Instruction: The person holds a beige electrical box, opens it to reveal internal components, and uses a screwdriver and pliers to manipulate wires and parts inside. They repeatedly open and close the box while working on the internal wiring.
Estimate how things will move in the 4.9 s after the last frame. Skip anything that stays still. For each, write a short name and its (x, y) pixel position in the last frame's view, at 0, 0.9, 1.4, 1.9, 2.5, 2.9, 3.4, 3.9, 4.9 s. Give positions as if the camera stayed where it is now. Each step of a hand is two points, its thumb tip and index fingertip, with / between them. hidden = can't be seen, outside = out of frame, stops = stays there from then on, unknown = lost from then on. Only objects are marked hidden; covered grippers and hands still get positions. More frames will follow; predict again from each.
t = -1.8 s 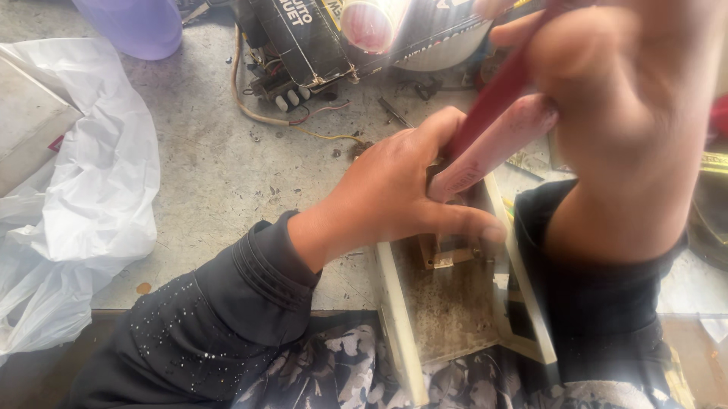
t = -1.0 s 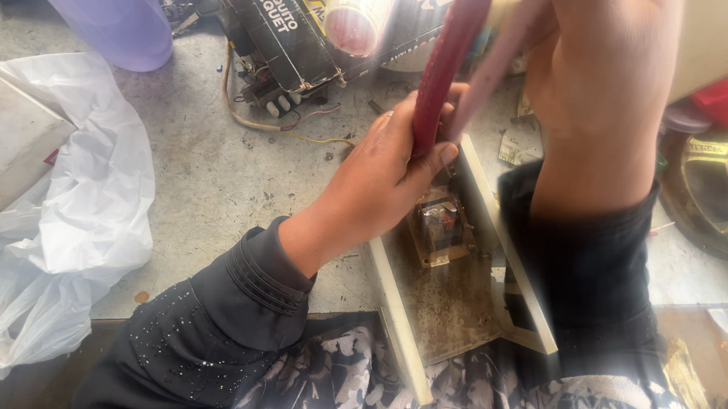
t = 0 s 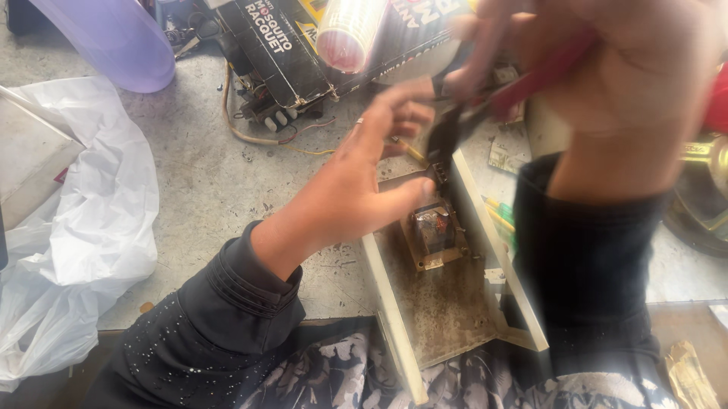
beige open metal electrical box: (446, 270) (472, 270) (473, 268) (474, 269) (474, 269) (472, 269) (475, 269) (451, 282) (408, 286)
red-handled pliers: (483, 97) (444, 98) (432, 104) (433, 102) (434, 102) (434, 102) (452, 91) (590, 143) (498, 259)
left hand: (423, 183)/(429, 109) (447, 196)/(402, 199) (457, 202)/(403, 203) (461, 207)/(406, 201) (460, 208)/(399, 205) (459, 213)/(403, 202) (461, 215)/(429, 192) (469, 222)/(470, 135) (489, 232)/(507, 203)
right hand: (549, 13)/(505, 47) (445, 136)/(448, 91) (439, 141)/(437, 106) (442, 139)/(438, 99) (443, 138)/(442, 94) (442, 138)/(440, 93) (452, 121)/(461, 93) (610, 79)/(580, 79) (496, 295)/(562, 142)

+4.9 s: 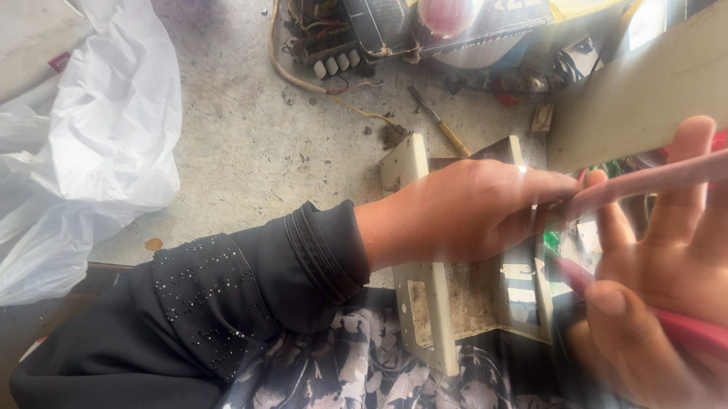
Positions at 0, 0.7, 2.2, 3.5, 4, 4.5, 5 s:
beige open metal electrical box: (466, 261) (461, 262) (507, 267) (513, 258) (511, 263) (498, 256) (455, 250)
red-handled pliers: (603, 244) (593, 246) (637, 188) (680, 230) (655, 217) (711, 327) (647, 359)
left hand: (565, 221)/(583, 197) (553, 234)/(592, 209) (550, 230)/(597, 161) (536, 264)/(560, 185) (531, 270)/(580, 190) (506, 260)/(521, 155) (438, 245)/(452, 184)
right hand: (578, 278)/(727, 145) (575, 278)/(676, 164) (552, 181)/outside (640, 194)/(725, 140) outside outside (686, 376)/outside

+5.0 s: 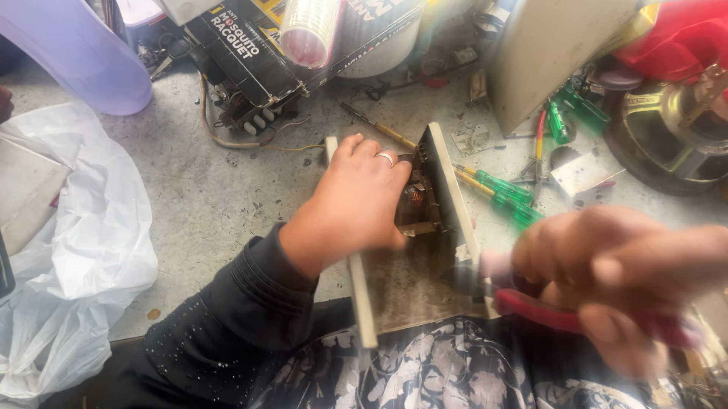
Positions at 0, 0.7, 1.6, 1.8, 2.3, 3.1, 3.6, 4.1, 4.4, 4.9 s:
beige open metal electrical box: (409, 239) (405, 237) (432, 271) (432, 271) (429, 303) (416, 358) (414, 355) (420, 327) (377, 268) (336, 237)
red-handled pliers: (535, 298) (530, 218) (511, 261) (517, 254) (507, 258) (579, 216) (486, 246) (537, 242) (487, 219) (474, 219)
left hand: (397, 237)/(391, 179) (405, 237)/(393, 170) (381, 314)/(359, 221) outside/(385, 295) outside/(354, 377) outside outside (343, 315)/(337, 349) (201, 236)/(252, 292) (95, 263)/(185, 315)
right hand: (581, 304)/(604, 273) (641, 206)/(630, 206) (527, 321)/(568, 301) (536, 315)/(577, 284) (522, 319)/(549, 265) (606, 326)/(597, 264) (546, 334)/(493, 281) (565, 301)/(561, 259) (506, 273)/(499, 239) (378, 237)/(391, 214)

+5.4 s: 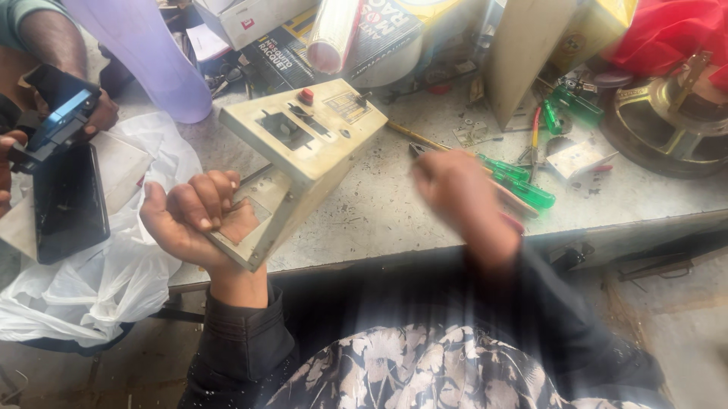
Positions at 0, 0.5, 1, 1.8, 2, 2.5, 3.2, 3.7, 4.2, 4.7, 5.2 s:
beige open metal electrical box: (301, 165) (341, 207) (353, 216) (350, 214) (350, 215) (349, 214) (345, 220) (363, 220) (374, 219) stops
red-handled pliers: (483, 191) (483, 191) (483, 191) (483, 191) (483, 191) (450, 203) (499, 217) (355, 179) (361, 136) (348, 129) (333, 139)
long green-handled screwdriver: (500, 180) (471, 165) (481, 186) (480, 186) (479, 184) (502, 177) stops
left hand: (149, 187)/(198, 229) (225, 216)/(260, 251) (326, 262)/(297, 273) (370, 305)/(367, 281) (377, 322)/(377, 287) (375, 305)/(372, 285) (377, 301)/(360, 234) (381, 229)/(384, 198) (369, 184)/(370, 149) (363, 190)/(365, 170) (359, 204)/(356, 188)
right hand: (418, 173)/(423, 173) (447, 176)/(451, 145) (498, 210)/(500, 184) (501, 214)/(512, 188) (501, 211)/(514, 191) (501, 211)/(511, 201) (559, 138)/(563, 140) (415, 54)/(426, 57) (367, 83)/(388, 82) (357, 85)/(377, 80) (346, 100)/(365, 92)

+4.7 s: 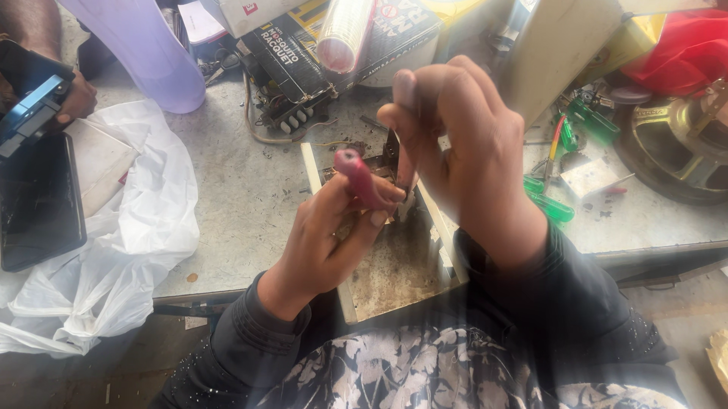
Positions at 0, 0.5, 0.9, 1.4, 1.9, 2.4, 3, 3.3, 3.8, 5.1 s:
red-handled pliers: (384, 168) (377, 189) (394, 174) (418, 147) (404, 151) (380, 142) (383, 133) (377, 117) (435, 115) (409, 120)
left hand: (380, 211)/(384, 190) (374, 225)/(373, 211) (385, 217)/(379, 209) (407, 192)/(411, 156) (401, 187)/(409, 158) (385, 181)/(403, 173) (390, 181)/(404, 172) (397, 178)/(402, 126) (434, 194)/(454, 141) (415, 187)/(427, 163)
right hand: (387, 97)/(412, 95) (372, 115)/(398, 110) (402, 93)/(423, 89) (436, 77)/(449, 34) (428, 84)/(444, 42) (361, 190)/(444, 47) (346, 157)/(454, 34) (364, 109)/(429, 41) (398, 107)/(464, 30) (373, 130)/(430, 55)

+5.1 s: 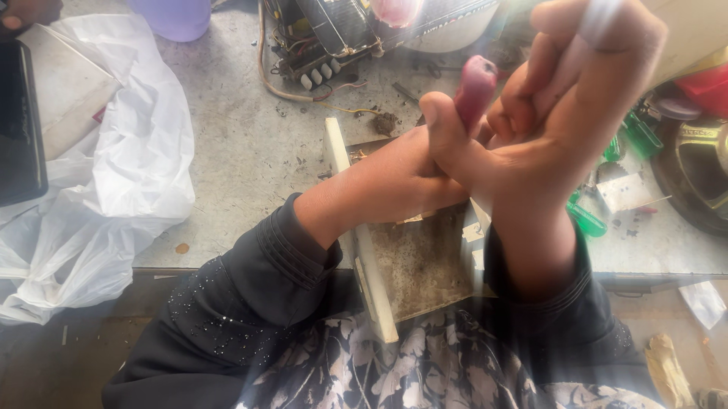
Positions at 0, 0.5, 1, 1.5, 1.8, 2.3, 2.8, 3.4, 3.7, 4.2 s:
red-handled pliers: (500, 108) (464, 89) (481, 151) (460, 132) (469, 124) (476, 141) (464, 171) (495, 159) (494, 153) (482, 130)
left hand: (477, 188)/(492, 161) (475, 180)/(490, 154) (459, 191)/(503, 185) (454, 184)/(495, 172) (479, 171)/(503, 164) (484, 187)/(508, 174) (483, 219)/(484, 194) (495, 199)/(496, 188) (486, 188)/(503, 173) (474, 160)/(495, 142)
right hand: (448, 112)/(584, 30) (435, 87)/outside (470, 149)/outside (507, 85)/(444, 18) (514, 66)/(454, 10) (544, 91)/(456, 74) (598, 109)/(556, 163) (587, 95)/(524, 120) (558, 76)/(519, 87) (546, 120)/outside

